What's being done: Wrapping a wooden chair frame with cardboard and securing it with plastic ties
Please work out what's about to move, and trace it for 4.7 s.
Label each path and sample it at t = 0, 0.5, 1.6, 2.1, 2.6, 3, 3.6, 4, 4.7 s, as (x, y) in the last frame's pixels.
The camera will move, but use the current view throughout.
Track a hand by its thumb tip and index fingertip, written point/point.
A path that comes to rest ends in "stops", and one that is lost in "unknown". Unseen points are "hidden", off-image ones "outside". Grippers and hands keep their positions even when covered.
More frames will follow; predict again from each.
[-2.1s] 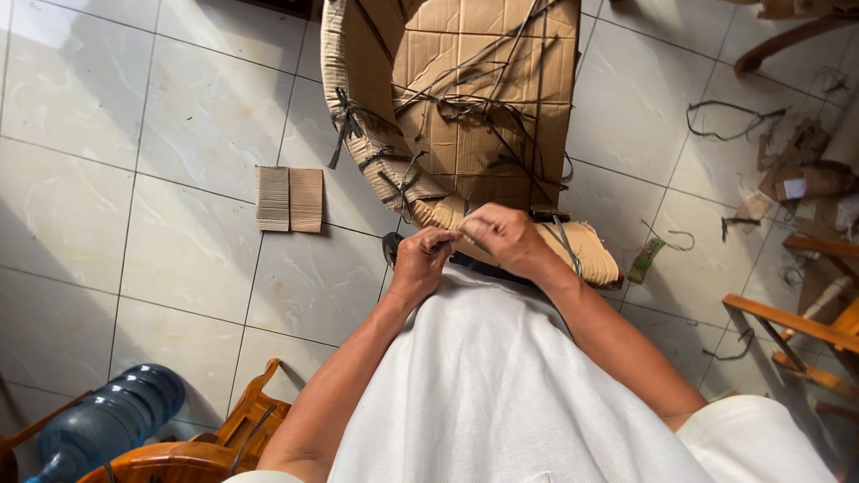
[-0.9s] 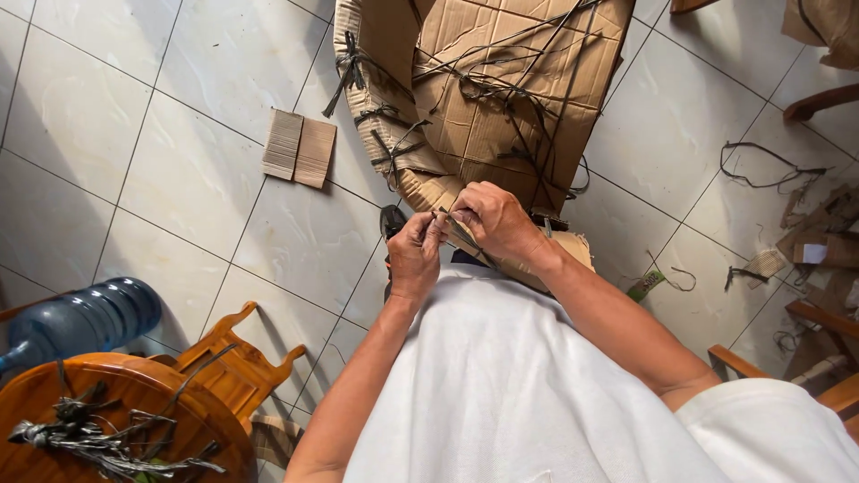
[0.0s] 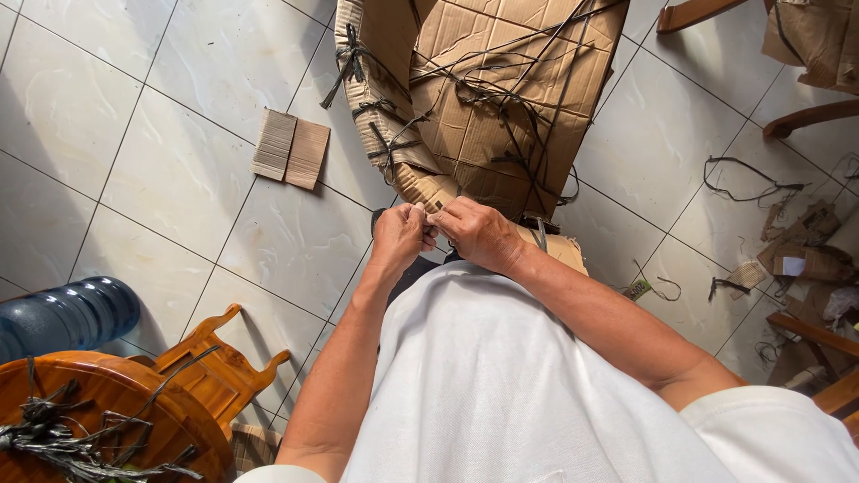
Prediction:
dark plastic tie: (434, 211) (440, 220) (449, 213) (469, 205) (471, 211) (461, 212) (452, 215) (455, 209) (452, 205)
left hand: (418, 205)/(429, 225) (444, 221)/(435, 231) (420, 235)/(422, 249) (448, 205)/(458, 217) (471, 217)/(466, 211) (467, 214)/(467, 216) (452, 206)/(441, 199) (458, 213)/(440, 196) (449, 217)/(445, 203)
right hand: (436, 225)/(442, 227) (441, 226)/(452, 226) (472, 192)/(486, 198) (479, 162)/(485, 182) (480, 198)/(492, 212) (467, 200)/(454, 198) (459, 214)/(459, 211) (461, 207)/(459, 203) (459, 210)/(462, 213)

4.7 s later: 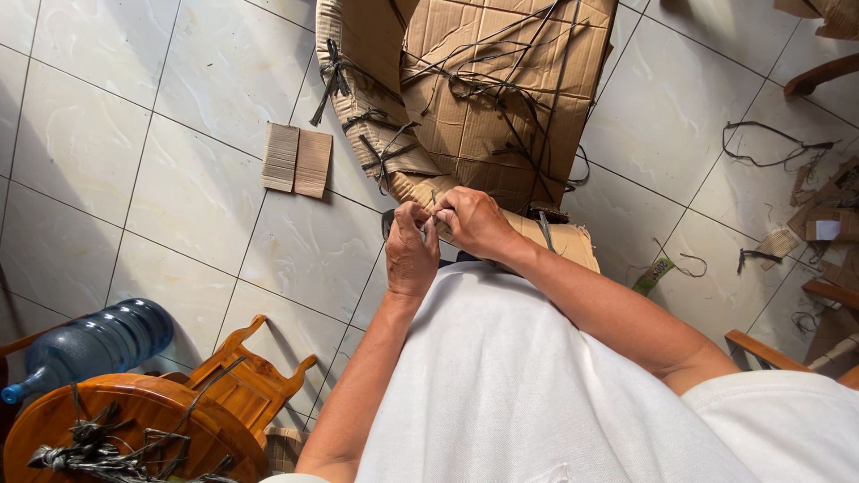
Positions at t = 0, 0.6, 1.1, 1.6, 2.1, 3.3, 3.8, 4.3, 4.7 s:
dark plastic tie: (432, 209) (438, 205) (435, 206) (437, 214) (443, 211) (442, 252) stops
left hand: (429, 223)/(422, 209) (440, 217)/(435, 215) (437, 218)/(434, 217) (429, 227)/(429, 236) (439, 230)/(437, 234) (366, 334)/(366, 332) (324, 323)/(325, 319) (350, 130)/(282, 107) (340, 121)/(283, 92)
right hand: (440, 215)/(443, 217) (443, 214)/(442, 215) (440, 215)/(438, 213) (448, 208)/(453, 209) (453, 200)/(459, 204) (503, 285)/(505, 260) (510, 287)/(514, 270) (503, 269)/(505, 275) (502, 247)/(496, 243)

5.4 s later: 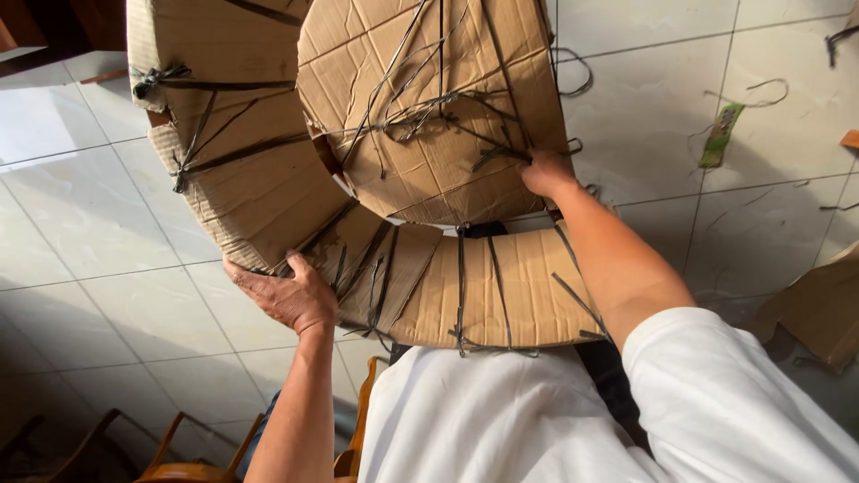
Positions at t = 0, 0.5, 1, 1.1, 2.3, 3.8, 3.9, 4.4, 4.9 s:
dark plastic tie: (499, 156) (528, 219) outside outside outside (573, 433) (571, 408) (550, 302) (535, 223)
left hand: (290, 250)/(226, 257) (343, 251)/(282, 259) (387, 369)/(320, 320) (431, 466)/(460, 397) (410, 388)/(428, 422) (587, 325)/(567, 302) (601, 305)/(575, 282) (542, 181)/(559, 176) (540, 194)/(540, 180)
right hand: (519, 166)/(529, 155) (528, 241)/(506, 222) outside outside outside (559, 441)/(552, 434) (560, 423)/(550, 417) (565, 355)/(548, 351) (530, 249)/(516, 243)

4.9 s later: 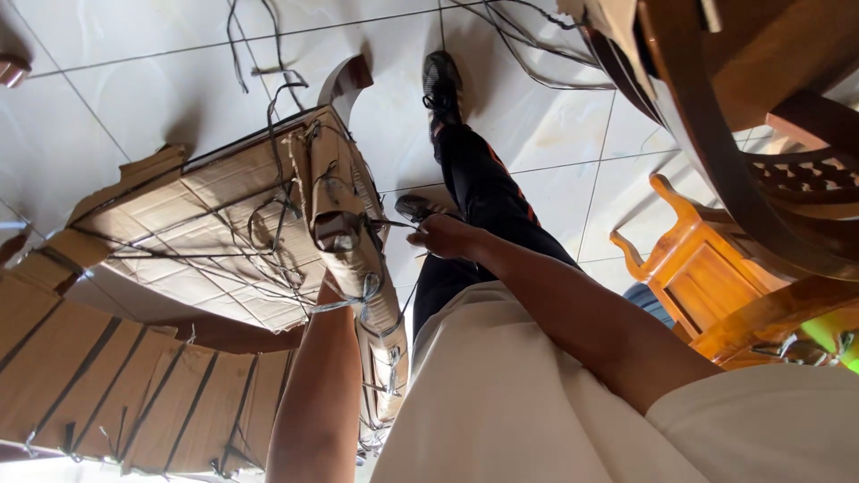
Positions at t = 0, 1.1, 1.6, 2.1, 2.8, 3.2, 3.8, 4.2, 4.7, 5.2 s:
dark plastic tie: (393, 223) (428, 261) (431, 303) (413, 294) (390, 289) (386, 279) (398, 289) (402, 296) (430, 300) (419, 271)
left hand: (368, 213)/(361, 203) (413, 308)/(411, 299) (424, 307)/(432, 295) (399, 305)/(407, 314) (381, 277)/(392, 276) (377, 247)/(379, 243) (394, 318)/(401, 321) (381, 315)/(391, 296) (426, 297)/(420, 279) (423, 286)/(424, 273)
right hand: (415, 234)/(415, 237) (449, 222)/(464, 232) (438, 319)/(446, 319) (434, 297)/(415, 281) (409, 318)/(401, 305) (404, 326)/(406, 325) (416, 287)/(413, 275) (451, 281)/(458, 288) (444, 305)/(452, 305) (434, 278)/(413, 270)

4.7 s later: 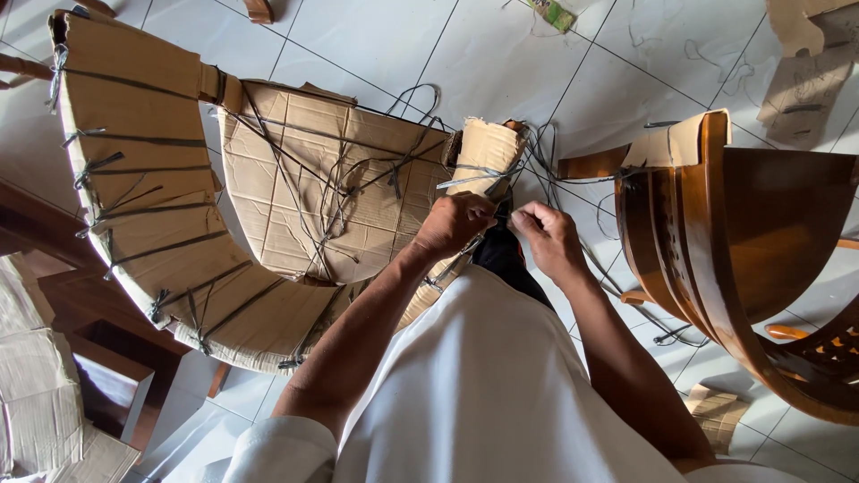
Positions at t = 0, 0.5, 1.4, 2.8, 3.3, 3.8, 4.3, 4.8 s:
dark plastic tie: (499, 219) (501, 203) (493, 195) (499, 212) (456, 230) stops
dark plastic tie: hidden hidden hidden hidden hidden hidden (359, 231) (391, 232)
left hand: (493, 222)/(494, 213) (498, 213)/(500, 210) (488, 217)/(484, 191) (477, 213)/(471, 211) (370, 246)/(355, 233) (259, 324)/(203, 348) (278, 341)/(254, 353) (254, 349)/(231, 363)
right hand: (516, 214)/(513, 225) (507, 213)/(499, 201) (498, 208)/(501, 195) (514, 210)/(522, 214) (575, 290)/(577, 296) (589, 211)/(584, 207) (416, 222)/(409, 216) (422, 229)/(423, 225)

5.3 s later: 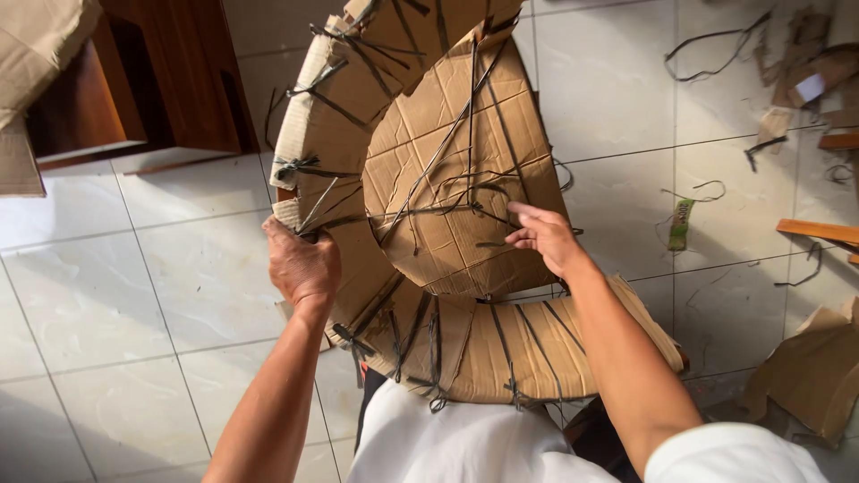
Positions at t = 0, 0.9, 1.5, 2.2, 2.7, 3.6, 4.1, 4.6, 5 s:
dark plastic tie: (494, 208) (506, 421) (498, 414) (521, 374) (522, 390) (486, 404) stops
left hand: (319, 231)/(284, 220) (496, 402)/(495, 388) (494, 347)/(504, 382) (341, 283)/(357, 306) (321, 296)/(348, 330) (443, 350)/(469, 352) (453, 364)/(454, 371) (449, 385)/(436, 388) (455, 397)/(442, 420)
right hand: (521, 217)/(513, 203) (514, 477)/(487, 433) (501, 422)/(484, 425) (645, 401)/(624, 405) (632, 415)/(616, 416) (513, 426)/(504, 440) (552, 440)/(542, 438) (545, 453)/(545, 452) (537, 425)/(523, 432)

